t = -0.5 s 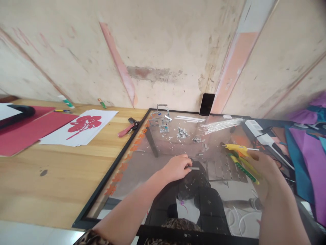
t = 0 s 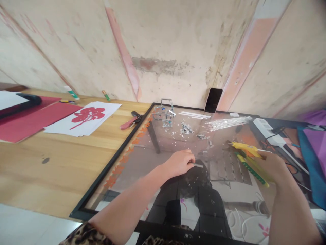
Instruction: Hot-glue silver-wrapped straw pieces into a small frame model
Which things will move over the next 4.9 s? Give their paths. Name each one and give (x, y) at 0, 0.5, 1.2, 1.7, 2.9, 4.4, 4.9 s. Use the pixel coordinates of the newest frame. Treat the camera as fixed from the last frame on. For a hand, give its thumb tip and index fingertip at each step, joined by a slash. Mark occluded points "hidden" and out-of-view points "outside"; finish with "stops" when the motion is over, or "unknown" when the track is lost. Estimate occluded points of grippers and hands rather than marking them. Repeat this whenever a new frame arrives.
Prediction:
yellow hot glue gun: hidden (251, 141) (227, 157) (223, 162) (219, 163) (226, 155) (238, 152)

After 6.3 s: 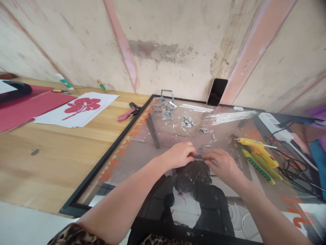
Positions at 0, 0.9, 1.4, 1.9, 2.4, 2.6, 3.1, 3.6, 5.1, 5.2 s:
left hand: (192, 158)/(195, 159) (193, 159)/(195, 159) (193, 159)/(195, 159) (193, 159)/(195, 159) (193, 159)/(195, 159) (194, 160)/(195, 159) (195, 158)/(196, 160) (193, 160)/(196, 162) (192, 165)/(196, 161) (190, 163)/(193, 159)
right hand: (207, 160)/(205, 160) (206, 161)/(205, 161) (206, 161)/(205, 162) (206, 160)/(204, 161) (206, 162)/(203, 161) (205, 162)/(203, 161) (206, 161)/(203, 162) (206, 163)/(203, 164) (208, 166)/(205, 163) (213, 165)/(208, 163)

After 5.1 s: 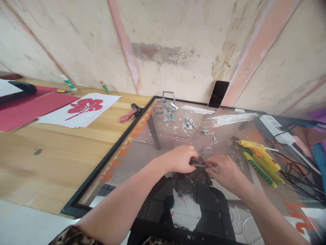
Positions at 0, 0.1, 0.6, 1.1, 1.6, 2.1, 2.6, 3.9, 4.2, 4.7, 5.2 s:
silver-wrapped straw piece: hidden hidden hidden hidden hidden hidden hidden hidden hidden (215, 141) (206, 162)
short silver straw segment: hidden hidden hidden hidden hidden hidden (214, 152) (218, 149) (214, 155) (214, 171) (217, 175)
left hand: (193, 167)/(197, 163) (191, 165)/(194, 161) (188, 160)/(190, 161) (187, 148)/(188, 150) (188, 148)/(188, 150) (188, 149)/(188, 150) (189, 149)/(189, 151) (200, 155)/(202, 157) (199, 152)/(202, 153) (213, 144)/(213, 143) (204, 162)/(204, 162)
right hand: (209, 168)/(206, 165) (214, 168)/(209, 165) (214, 166)/(211, 167) (222, 157)/(219, 158) (222, 152)/(213, 142) (225, 155)/(216, 150) (220, 154)/(213, 150) (221, 152)/(218, 150) (218, 158)/(215, 155) (221, 172)/(215, 173) (227, 180)/(218, 178)

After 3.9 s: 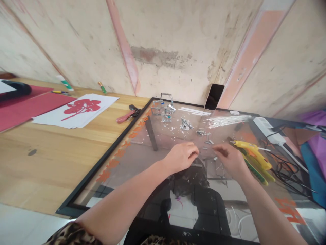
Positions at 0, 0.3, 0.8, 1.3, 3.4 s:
yellow hot glue gun: (251, 148) (251, 148) (251, 148) (251, 148) (262, 139)
silver-wrapped straw piece: hidden hidden (211, 141) (202, 161) (199, 174)
short silver straw segment: (213, 148) (209, 154) (210, 169) (212, 173) hidden
left hand: (196, 155)/(198, 156) (195, 151)/(198, 153) (208, 144)/(209, 143) (199, 161)/(200, 160) (191, 173)/(190, 174)
right hand: (216, 152)/(213, 149) (213, 157)/(210, 154) (216, 171)/(210, 171) (221, 178)/(213, 176) (253, 153)/(261, 153)

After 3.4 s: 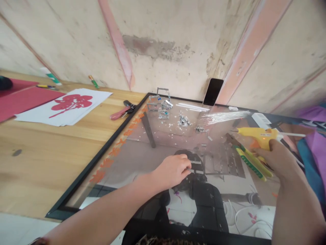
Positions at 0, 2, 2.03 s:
yellow hot glue gun: (261, 135) (223, 162) (223, 162)
right hand: (252, 150)/(260, 149) (226, 173)/(221, 169) (226, 173)/(221, 169)

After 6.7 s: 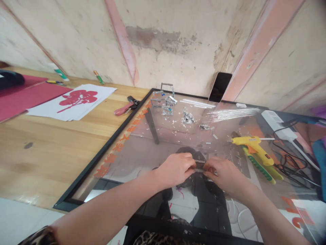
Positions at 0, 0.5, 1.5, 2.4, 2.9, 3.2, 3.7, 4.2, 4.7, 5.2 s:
right hand: (208, 171)/(206, 173) (207, 171)/(206, 174) (205, 171)/(204, 173) (203, 170)/(202, 174) (202, 171)/(202, 175) (204, 171)/(202, 176) (203, 171)/(203, 176) (202, 169)/(201, 172) stops

